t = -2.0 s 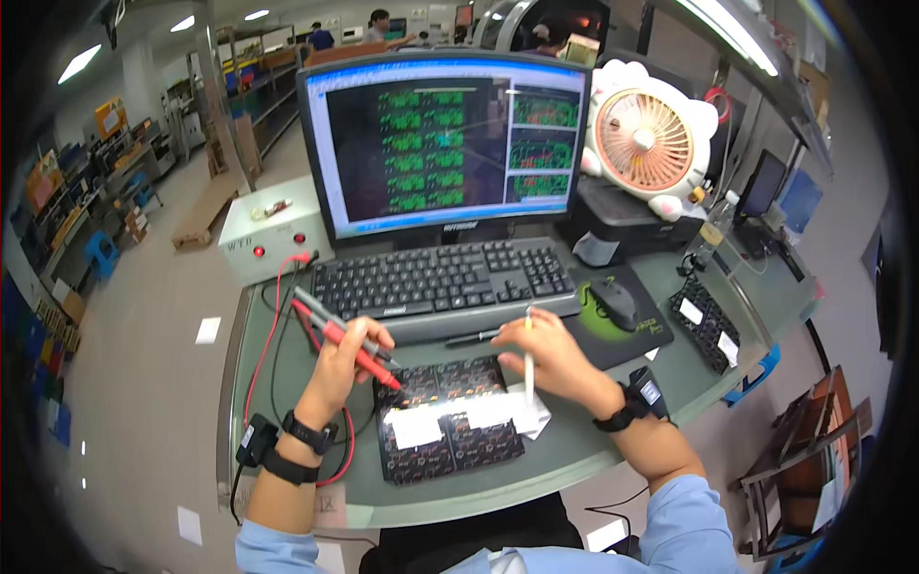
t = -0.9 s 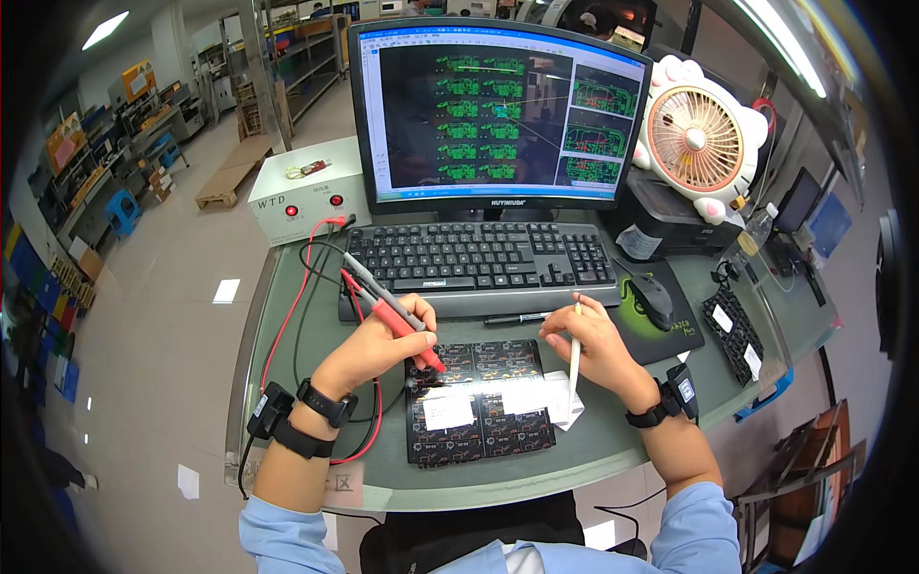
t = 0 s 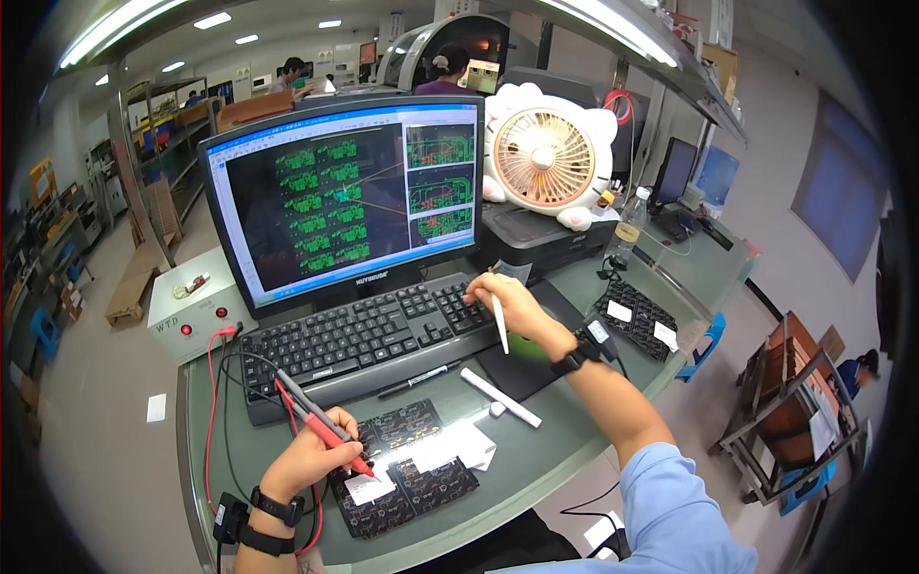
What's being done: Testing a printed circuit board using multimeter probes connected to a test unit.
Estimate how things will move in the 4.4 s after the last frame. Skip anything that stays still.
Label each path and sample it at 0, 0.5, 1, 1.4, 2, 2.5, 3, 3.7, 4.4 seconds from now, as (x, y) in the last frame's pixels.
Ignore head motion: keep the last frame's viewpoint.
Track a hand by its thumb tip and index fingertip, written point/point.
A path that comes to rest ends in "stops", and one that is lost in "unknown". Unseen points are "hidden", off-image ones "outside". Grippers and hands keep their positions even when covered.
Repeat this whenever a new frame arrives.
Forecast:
red test probe: (336, 443) (333, 441) (338, 444) (337, 442) (336, 443) (306, 422) (307, 417) (270, 504) (299, 544)
grey test probe: (316, 410) (314, 409) (315, 411) (313, 406) (311, 404) (278, 398) (277, 391) (260, 464) (306, 523)
white craft knife with yellow collar: (500, 319) (479, 326) (479, 297) (479, 332) (499, 329) (492, 337) (465, 378) (412, 468) (411, 495)
left hand: (363, 447)/(354, 438) (360, 445)/(352, 436) (363, 448)/(352, 437) (365, 446)/(356, 436) (365, 446)/(355, 439) (300, 394)/(327, 405) (291, 385)/(323, 386) (282, 483)/(309, 523) (329, 548)/(343, 561)
right hand: (475, 292)/(473, 290) (456, 304)/(452, 300) (468, 281)/(466, 280) (457, 311)/(454, 308) (495, 305)/(490, 287) (486, 313)/(481, 293) (442, 366)/(431, 348) (386, 461)/(388, 448) (399, 513)/(370, 488)

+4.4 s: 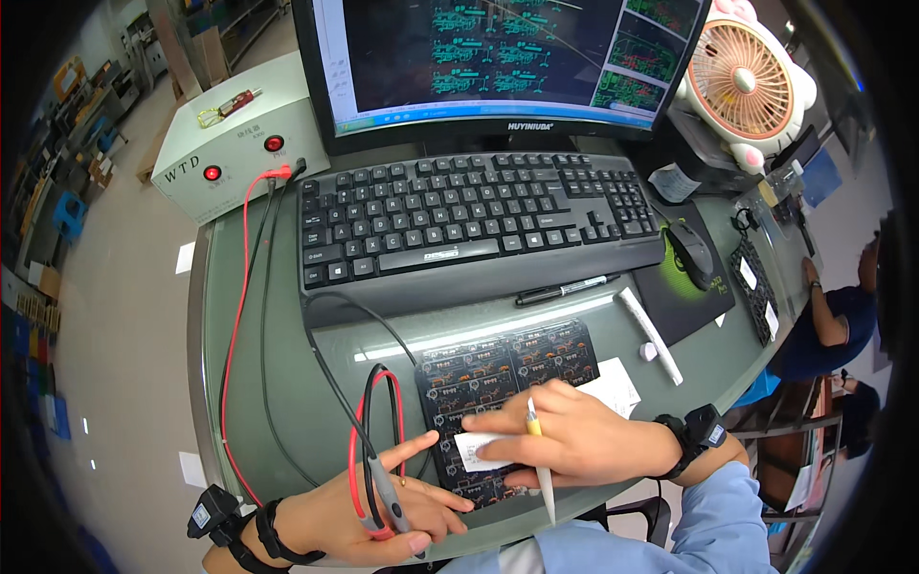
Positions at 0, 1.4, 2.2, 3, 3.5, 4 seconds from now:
red test probe: (376, 528) (364, 514) hidden hidden hidden (371, 508)
grey test probe: (388, 495) (361, 484) (352, 456) (349, 457) (350, 461) (374, 478)
white craft knife with yellow collar: (541, 462) (696, 270) (730, 163) (729, 163) (735, 166) (745, 179)
small white printed label: (484, 451) (477, 480) (484, 473) stops
white and pink cat-shaped desk fan: (744, 80) (744, 80) (713, 75) (709, 70) (713, 72) (720, 77)
left hand: (427, 541)/(435, 547) (432, 531)/(436, 520) (427, 518)/(440, 507) (426, 516)/(441, 507) (425, 517)/(440, 509) (433, 523)/(451, 512)
right hand: (514, 480)/(489, 446) (692, 215)/(684, 206) (720, 149)/(738, 149) (717, 147)/(735, 140) (722, 147)/(735, 141) (735, 159)/(754, 153)

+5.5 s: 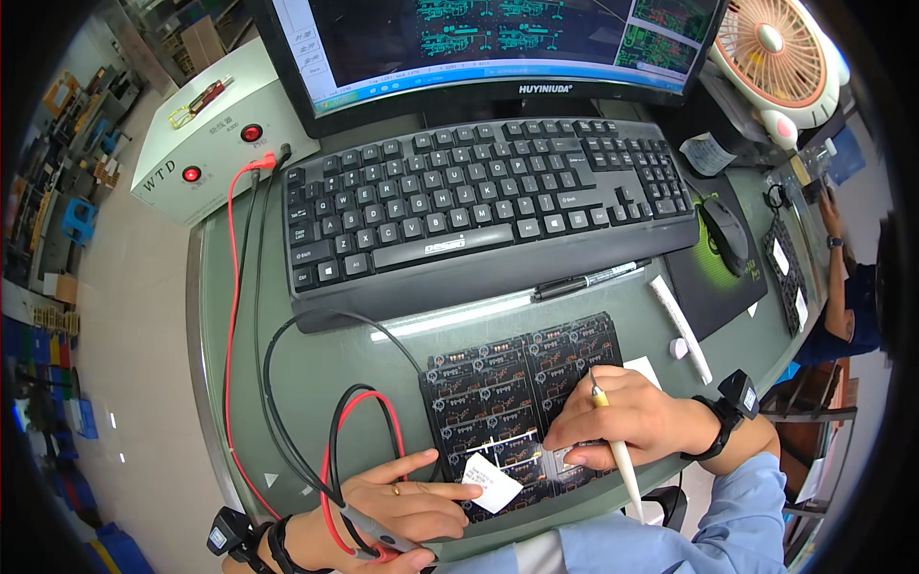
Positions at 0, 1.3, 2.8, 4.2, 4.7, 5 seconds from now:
red test probe: (376, 555) hidden hidden (397, 560) hidden hidden
white craft knife with yellow collar: (617, 445) (656, 495) (586, 487) stops
right hand: (566, 463)/(556, 442) (563, 518)/(535, 460) (536, 483)/(526, 474) stops

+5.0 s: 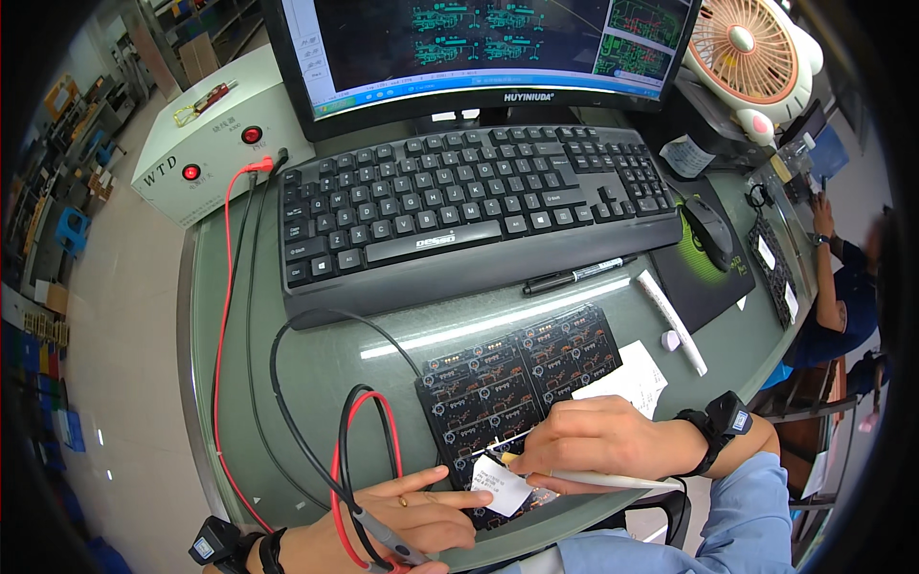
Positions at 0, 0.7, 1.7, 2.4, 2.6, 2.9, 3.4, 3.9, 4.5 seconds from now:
red test probe: hidden hidden (411, 332) (343, 314) (330, 316) (324, 315) (429, 407) (375, 410) (388, 406)
grey test probe: (391, 540) (388, 541) (365, 282) (290, 274) (278, 281) (265, 279) (373, 341) (339, 326) (396, 325)
white craft knife with yellow collar: (592, 478) (592, 478) (632, 394) (604, 428) (608, 439) (637, 449) (717, 354) (681, 337) (687, 365)
black circuit board panel: (530, 408) (530, 408) (530, 408) (530, 408) (528, 412) (539, 423) (559, 279) (521, 402) (479, 434)
left hand: (453, 566)/(469, 548) (450, 567)/(467, 549) (395, 278)/(436, 282) (307, 257)/(373, 249) (284, 266)/(360, 253) (271, 258)/(351, 268) (392, 332)/(483, 313) (378, 348)/(443, 376) (430, 366)/(437, 395)
right hand: (536, 476)/(525, 463) (537, 475)/(523, 464) (577, 398)/(567, 370) (576, 464)/(567, 414) (580, 465)/(570, 428) (612, 444)/(604, 426) (687, 312)/(673, 277) (628, 362)/(577, 319) (656, 360)/(621, 330)

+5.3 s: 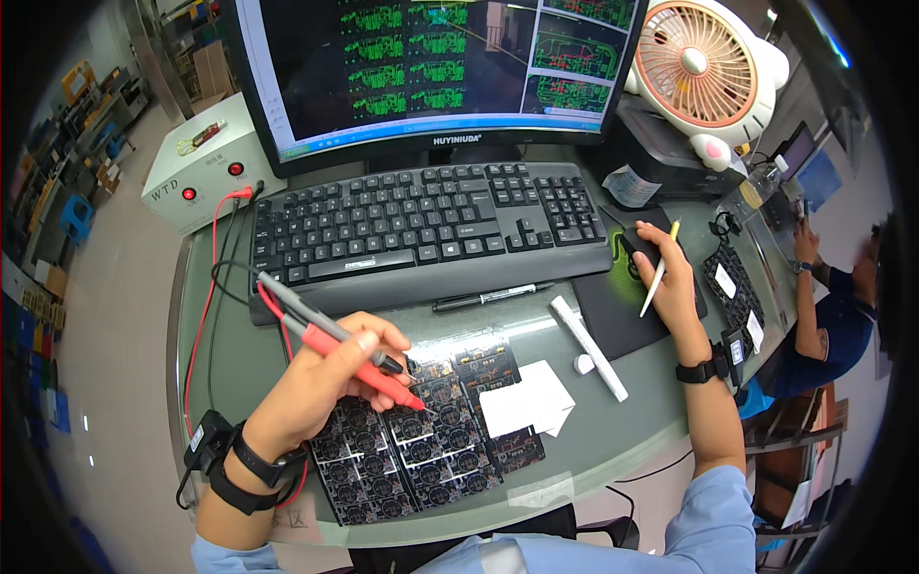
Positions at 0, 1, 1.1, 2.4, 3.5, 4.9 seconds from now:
red test probe: (362, 369) (377, 396) (377, 396) (388, 379) (379, 393) (378, 406)
grey test probe: (327, 326) (333, 352) (333, 352) (347, 331) (549, 346) (549, 394)
white craft knife with yellow collar: (659, 271) (649, 273) (649, 273) (641, 303) (566, 353) (544, 392)
left hand: (370, 327)/(399, 348) (403, 389)/(401, 381) (403, 389)/(401, 380) (417, 381)/(412, 367) (410, 401)/(402, 394) (420, 413)/(397, 386)
right hand: (637, 258)/(643, 235) (631, 273)/(640, 243) (630, 274)/(640, 244) (606, 279)/(602, 274) (516, 354)/(525, 367) (487, 418)/(514, 402)

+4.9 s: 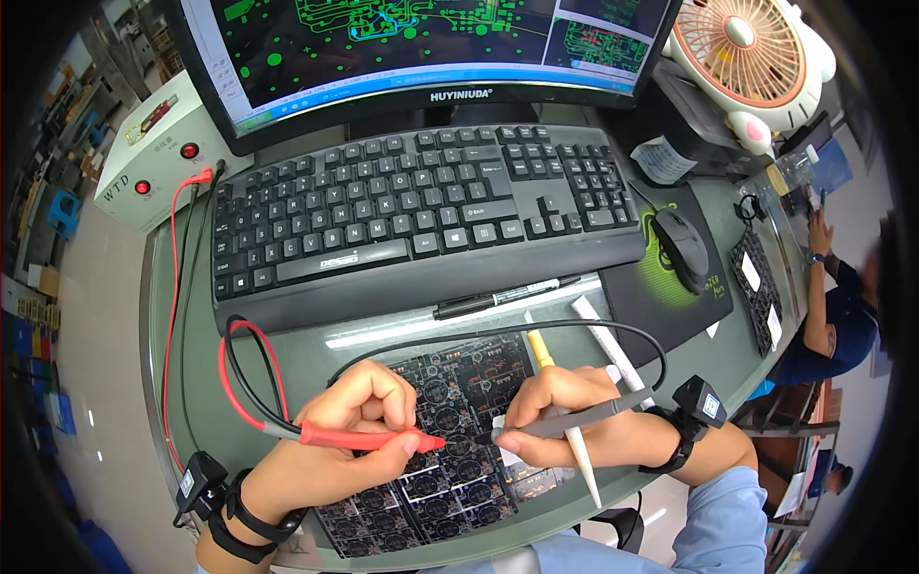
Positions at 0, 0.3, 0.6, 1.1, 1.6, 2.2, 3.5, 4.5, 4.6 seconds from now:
left hand: (420, 445)/(391, 416) (418, 440)/(389, 410) (418, 440)/(389, 411) (417, 436)/(391, 407) (417, 440)/(391, 420) (418, 426)/(396, 416) (418, 440)/(388, 426) stops

